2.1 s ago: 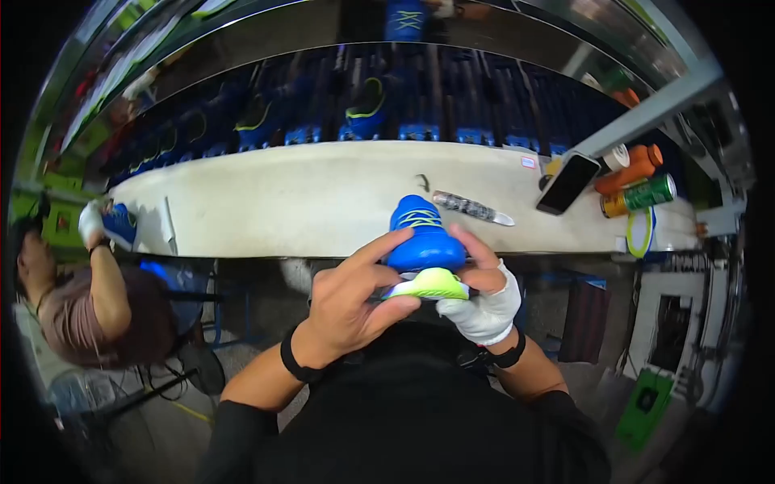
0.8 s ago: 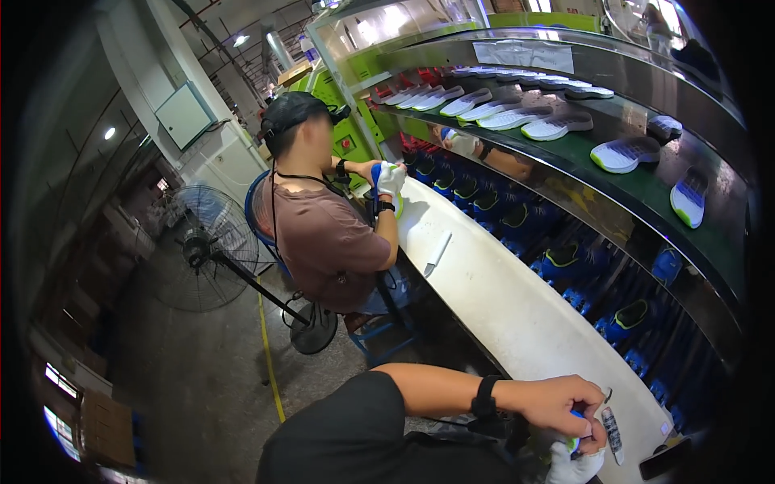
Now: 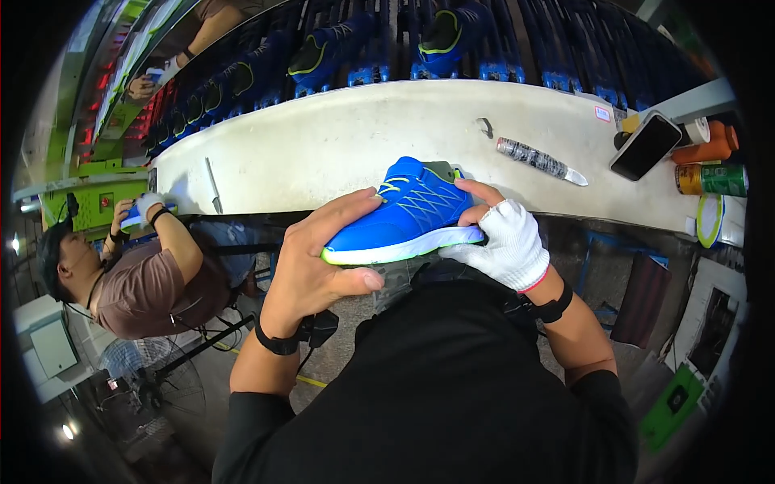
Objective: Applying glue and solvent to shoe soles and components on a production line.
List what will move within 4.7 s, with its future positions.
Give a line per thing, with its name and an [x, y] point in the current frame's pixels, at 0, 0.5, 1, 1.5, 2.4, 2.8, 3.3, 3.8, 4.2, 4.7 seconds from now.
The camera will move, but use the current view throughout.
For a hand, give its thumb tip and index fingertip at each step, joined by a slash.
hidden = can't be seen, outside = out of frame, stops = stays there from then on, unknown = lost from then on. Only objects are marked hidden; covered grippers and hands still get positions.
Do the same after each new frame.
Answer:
blue shoe upper: [402, 212] [397, 213] [510, 221] [504, 232] [434, 135] [454, 120] [556, 210] [417, 217] [397, 227] [513, 262]
white and lime sole: [402, 248] [409, 241] [519, 270] [501, 287] [488, 115] [494, 118] [584, 186] [408, 272] [392, 279] [486, 317]
left hand: [392, 292]/[375, 203] [393, 257]/[354, 193] [499, 275]/[488, 235] [490, 276]/[471, 243] [437, 183]/[418, 95] [450, 150]/[425, 75] [514, 219]/[538, 145] [415, 314]/[409, 195] [390, 301]/[381, 230] [457, 193]/[434, 78]
right hand: [450, 251]/[468, 226] [424, 251]/[435, 221] [499, 319]/[552, 220] [495, 320]/[532, 262] [454, 127]/[458, 52] [503, 70]/[488, 36] [551, 175]/[554, 109] [441, 258]/[472, 248] [418, 274]/[434, 146] [476, 365]/[543, 277]

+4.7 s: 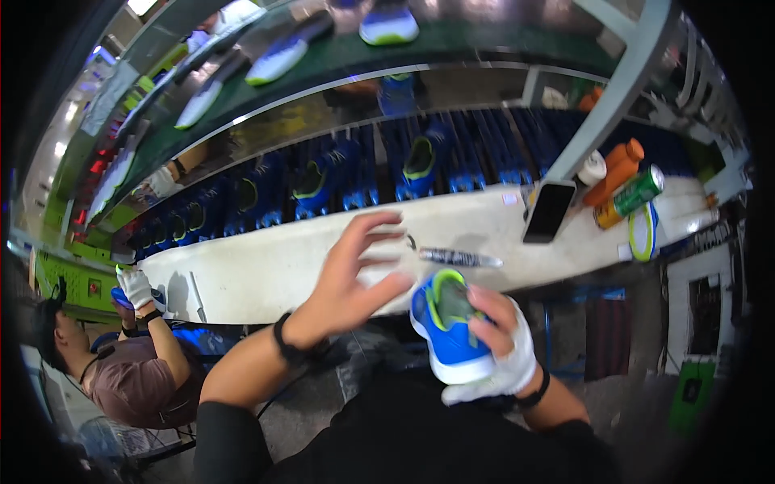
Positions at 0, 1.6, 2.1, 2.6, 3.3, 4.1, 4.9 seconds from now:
blue shoe upper: [423, 160] [327, 272] [445, 292] [403, 285] [409, 290] [370, 303] [356, 312]
white and lime sole: hidden hidden hidden [532, 272] [430, 329] [366, 333] [371, 332]
left hand: [411, 283]/[393, 211] [403, 258]/[407, 236] [467, 312]/[475, 281] [408, 314]/[387, 286] [423, 344]/[391, 327] [372, 363]/[347, 288] [348, 350]/[329, 295]

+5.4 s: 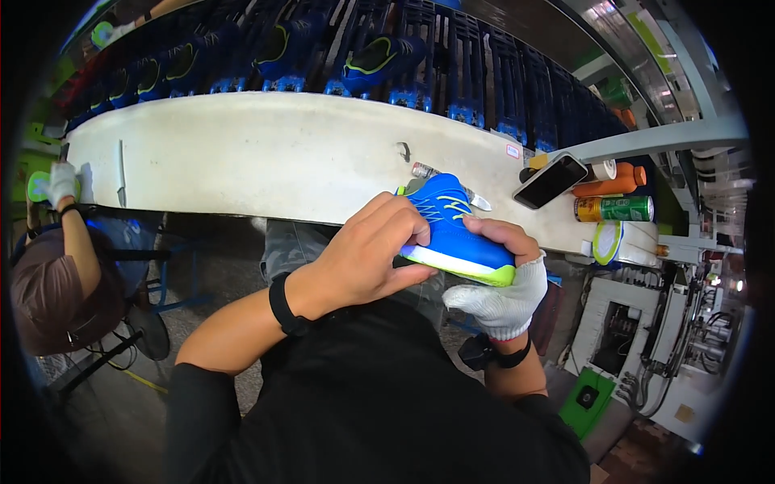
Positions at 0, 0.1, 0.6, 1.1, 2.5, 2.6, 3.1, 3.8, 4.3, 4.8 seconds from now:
blue shoe upper: [446, 227] [448, 224] [425, 234] [409, 174] [509, 203] [502, 204] [476, 188] [403, 192] [412, 204] [425, 200]
white and lime sole: [458, 266] [461, 273] [427, 282] [445, 178] [534, 194] [527, 194] [492, 205] [401, 228] [416, 238] [426, 233]
left hand: [425, 271]/[420, 245] [424, 280]/[419, 256] [398, 274]/[405, 229] [398, 225]/[404, 156] [465, 213]/[494, 167] [467, 211]/[494, 168] [491, 200]/[508, 163] [403, 242]/[404, 180] [411, 254]/[404, 199] [424, 251]/[414, 190]
right hand: [436, 304]/[484, 230] [441, 303]/[484, 231] [439, 311]/[467, 255] [451, 206]/[456, 139] [546, 200]/[533, 161] [532, 194]/[520, 164] [483, 217]/[478, 215] [409, 237]/[434, 210] [423, 242]/[444, 194] [434, 238]/[455, 174]

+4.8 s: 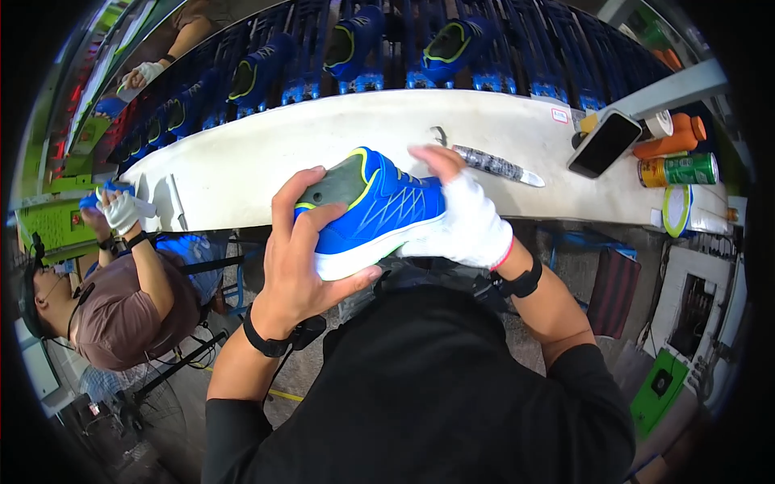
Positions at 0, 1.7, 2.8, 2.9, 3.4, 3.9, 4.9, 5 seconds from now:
blue shoe upper: [454, 48] [348, 123] [447, 178] [452, 178] [462, 193] [442, 198] [391, 216] [426, 212]
white and lime sole: hidden hidden [593, 196] [530, 236] [469, 243] [441, 244] [391, 263] [412, 268]
left hand: [376, 272]/[338, 205] [277, 139]/[273, 135] [428, 205]/[419, 178] [428, 220]/[417, 193] [462, 268]/[424, 239] [430, 258]/[386, 239] [380, 280]/[371, 220] [410, 274]/[406, 218]

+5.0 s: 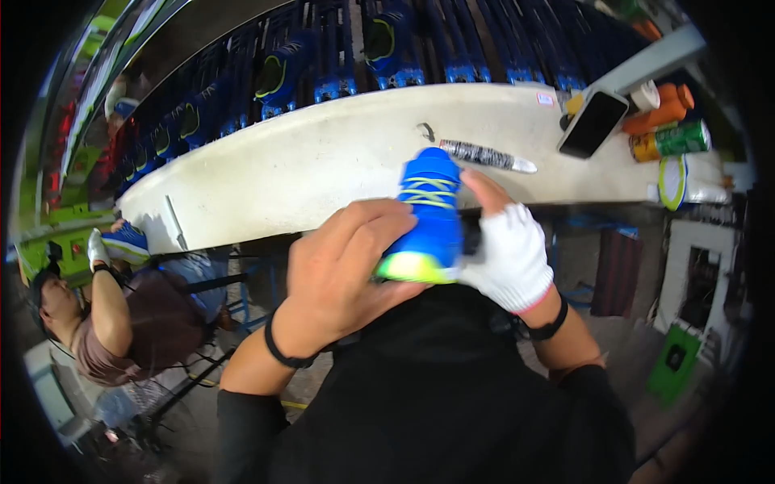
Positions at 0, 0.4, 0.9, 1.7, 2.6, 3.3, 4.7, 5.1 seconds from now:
blue shoe upper: [426, 212] [464, 206] [463, 205] [367, 164] [472, 213] [355, 209] [344, 245] [396, 206]
white and lime sole: [418, 269] [487, 253] [474, 249] [447, 147] [512, 209] [364, 248] [358, 293] [421, 250]
left hand: [417, 275]/[409, 219] [458, 257]/[438, 233] [419, 243]/[415, 208] [372, 192]/[343, 94] [452, 247]/[476, 155] [356, 269]/[331, 182] [276, 324]/[269, 222] [387, 278]/[370, 190]
right hand: [438, 263]/[465, 181] [465, 298]/[495, 208] [511, 269]/[522, 218] [471, 125]/[455, 68] [473, 244]/[494, 125] [389, 258]/[403, 213] [462, 277]/[441, 167] [402, 266]/[465, 137]

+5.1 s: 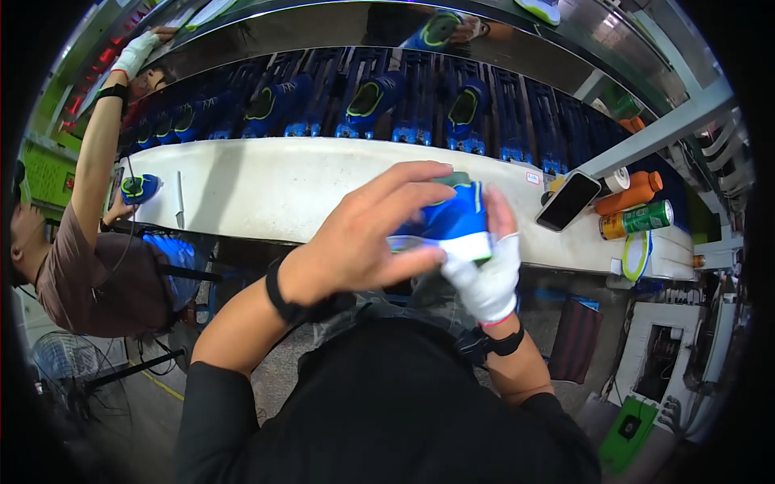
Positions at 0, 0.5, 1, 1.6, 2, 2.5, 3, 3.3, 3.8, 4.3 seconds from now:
blue shoe upper: [448, 215] [479, 221] [507, 254] [489, 253] [493, 267] [655, 319] [663, 257] [661, 247] [662, 271] [662, 255]
white and lime sole: [458, 248] [471, 251] [490, 291] [474, 288] [469, 306] [618, 328] [646, 262] [653, 259] hidden hidden
blue shoe upper: [466, 106] [466, 106] [466, 106] [466, 106] [466, 106] [473, 104] [466, 131] [359, 198] [401, 186] [406, 194]
left hand: [434, 261]/[449, 194] [446, 254]/[442, 193] [452, 274]/[449, 228] [419, 231]/[445, 225] [431, 315]/[449, 248] [460, 118]/[441, 98] [418, 113]/[428, 129] [305, 187]/[320, 200] [406, 190]/[411, 156] [358, 190]/[344, 153]
right hand: [437, 262]/[492, 186] [490, 257]/[521, 214] [535, 300]/[557, 244] [543, 303]/[549, 247] [545, 317]/[552, 259] [641, 355]/[671, 347] [655, 268]/[658, 251] [649, 269]/[661, 254] [653, 272]/[662, 264] [653, 259]/[664, 255]

